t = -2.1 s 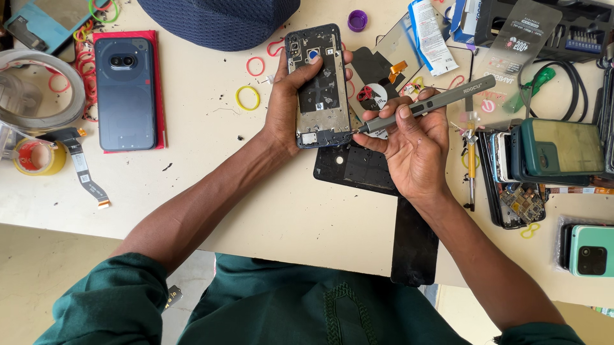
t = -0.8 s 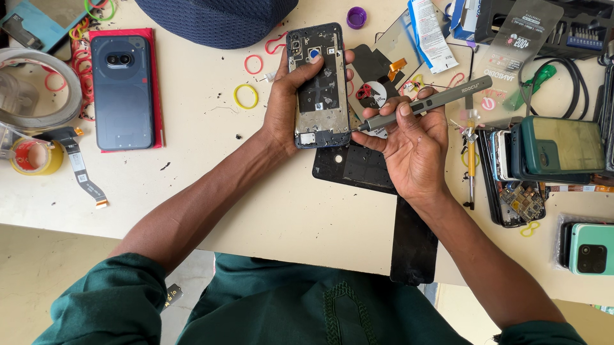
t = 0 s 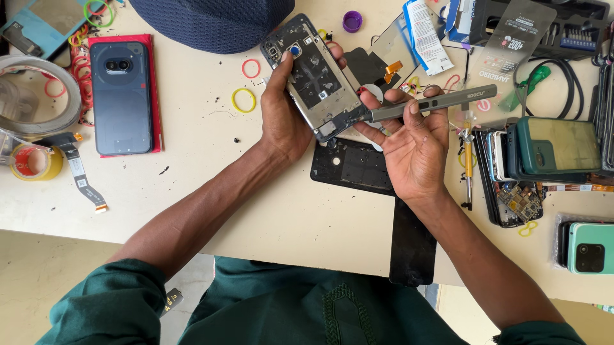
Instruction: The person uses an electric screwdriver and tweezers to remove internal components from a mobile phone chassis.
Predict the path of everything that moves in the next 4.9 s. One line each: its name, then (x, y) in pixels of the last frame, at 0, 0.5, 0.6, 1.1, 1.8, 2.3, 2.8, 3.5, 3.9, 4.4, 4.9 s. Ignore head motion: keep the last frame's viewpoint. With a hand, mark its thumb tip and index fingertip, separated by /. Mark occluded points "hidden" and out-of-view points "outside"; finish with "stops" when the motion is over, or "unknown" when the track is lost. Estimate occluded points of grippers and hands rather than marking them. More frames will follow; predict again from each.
opened phone chassis: (313, 79) (341, 63) (342, 62) (337, 100) (314, 131) (314, 139) (311, 147) stops
gray electric screwdriver: (430, 103) (459, 93) (458, 95) (463, 91) (437, 86) (455, 85) (453, 89) (449, 97) (448, 96) (445, 98) (442, 98)
small screwdriver bit: (356, 119) (388, 89) (389, 90) (388, 99) (360, 116) (377, 100) (374, 109) (369, 109) (369, 110) (368, 112) (366, 115)
left hand: (286, 52)/(328, 45) (259, 61)/(353, 48) (252, 65)/(359, 51) (301, 57)/(364, 64) (330, 106)/(381, 80) (345, 114)/(383, 74) (342, 114)/(387, 135) (334, 129)/(386, 94) stops
right hand: (414, 105)/(421, 95) (449, 86)/(453, 81) (449, 88)/(452, 80) (449, 88)/(457, 78) (414, 93)/(423, 75) (440, 87)/(442, 77) (438, 88)/(439, 76) (428, 97)/(430, 86) (425, 96)/(428, 89) (424, 99)/(427, 91) (422, 100)/(422, 90)

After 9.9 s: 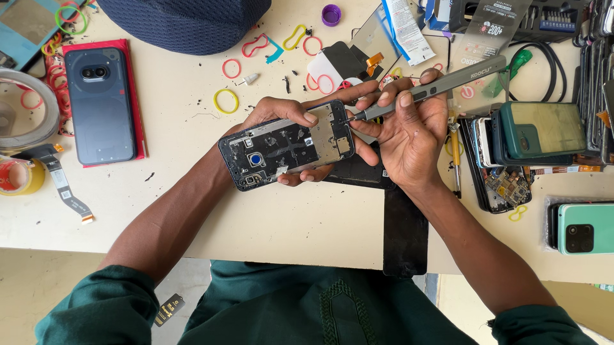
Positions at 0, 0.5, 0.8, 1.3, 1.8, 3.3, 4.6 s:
opened phone chassis: (287, 145) (287, 141) (288, 143) (286, 143) (286, 143) (275, 152) (289, 157)
gray electric screwdriver: (432, 89) (427, 88) (428, 88) (430, 88) (430, 88) (348, 69) (294, 140)
left hand: (311, 121)/(364, 87) (307, 117)/(362, 95) (310, 118)/(363, 97) (309, 117)/(366, 83) (309, 116)/(365, 82) (315, 112)/(312, 108) (345, 121)/(360, 111)
right hand: (406, 96)/(413, 81) (404, 95)/(409, 83) (407, 94)/(410, 83) (406, 95)/(413, 81) (404, 98)/(412, 82) (362, 113)/(375, 91) (367, 108)/(368, 98)

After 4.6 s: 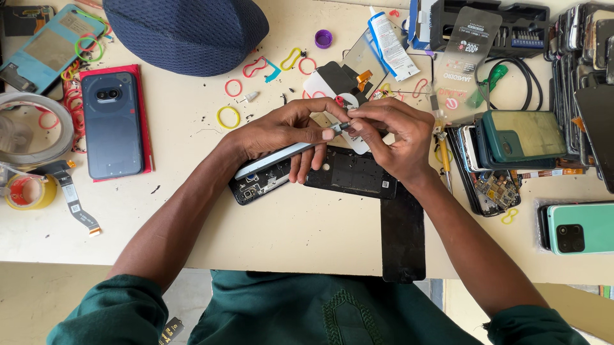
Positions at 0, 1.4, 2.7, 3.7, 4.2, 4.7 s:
gray electric screwdriver: (288, 152) (288, 166) stops
small screwdriver bit: (349, 124) (341, 136) (347, 131) (379, 151) (379, 151) (380, 136)
left hand: (335, 133)/(350, 124) (343, 130)/(329, 137) (336, 135)/(330, 142) (336, 125)/(348, 121) (339, 121)/(338, 130) (338, 121)/(338, 130)
right hand: (356, 121)/(356, 112) (353, 126)/(350, 116) (352, 127)/(349, 131) (392, 92)/(389, 90) (395, 138)/(398, 130) (384, 125)/(384, 117)

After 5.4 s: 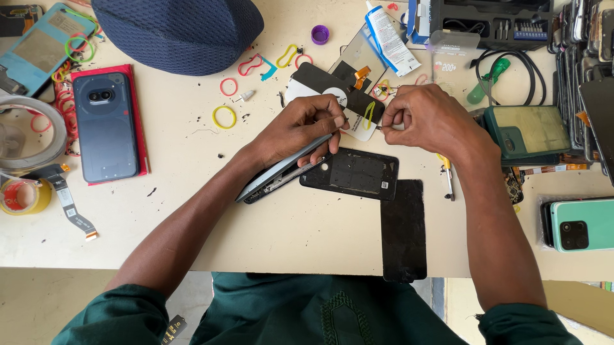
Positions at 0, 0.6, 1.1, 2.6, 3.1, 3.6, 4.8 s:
small screwdriver bit: (383, 127) (382, 128) (346, 116) (354, 120) (346, 114) stops
left hand: (339, 120)/(338, 129) (337, 121)/(339, 128) (338, 115)/(334, 126) (341, 137)/(342, 132) (336, 121)/(332, 125) stops
right hand: (390, 142)/(392, 130) (391, 137)/(395, 131) (350, 118)/(359, 110) (361, 111)/(360, 100) (350, 121)/(353, 111) (348, 125)/(350, 115) (350, 122)/(354, 123)

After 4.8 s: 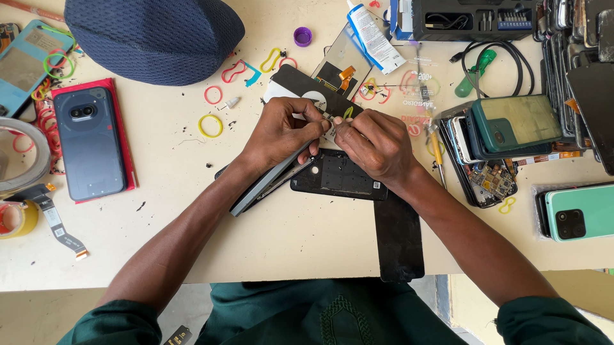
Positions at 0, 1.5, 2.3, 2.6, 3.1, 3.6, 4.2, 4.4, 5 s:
gray electric screwdriver: (276, 171) (272, 170) (272, 168) (271, 171) (267, 170) (269, 169) (274, 172) (274, 170) (286, 146)
small screwdriver bit: (332, 119) (328, 121) (329, 121) (330, 121) hidden hidden (332, 128) (336, 124) (276, 63)
left hand: (325, 125)/(323, 134) (325, 128)/(318, 136) (321, 126)/(321, 131) (324, 132)/(320, 136) (320, 129)/(318, 134) (319, 131)/(316, 132) (329, 140)/(320, 143) (328, 135)/(320, 138) (266, 67)/(284, 74)
right hand: (337, 125)/(341, 126) (333, 129)/(333, 126) (365, 98)/(369, 102) (337, 128)/(334, 121) (368, 94)/(370, 94) (364, 93)/(362, 83) (342, 121)/(335, 121) (347, 115)/(341, 110) (319, 157)/(324, 128)

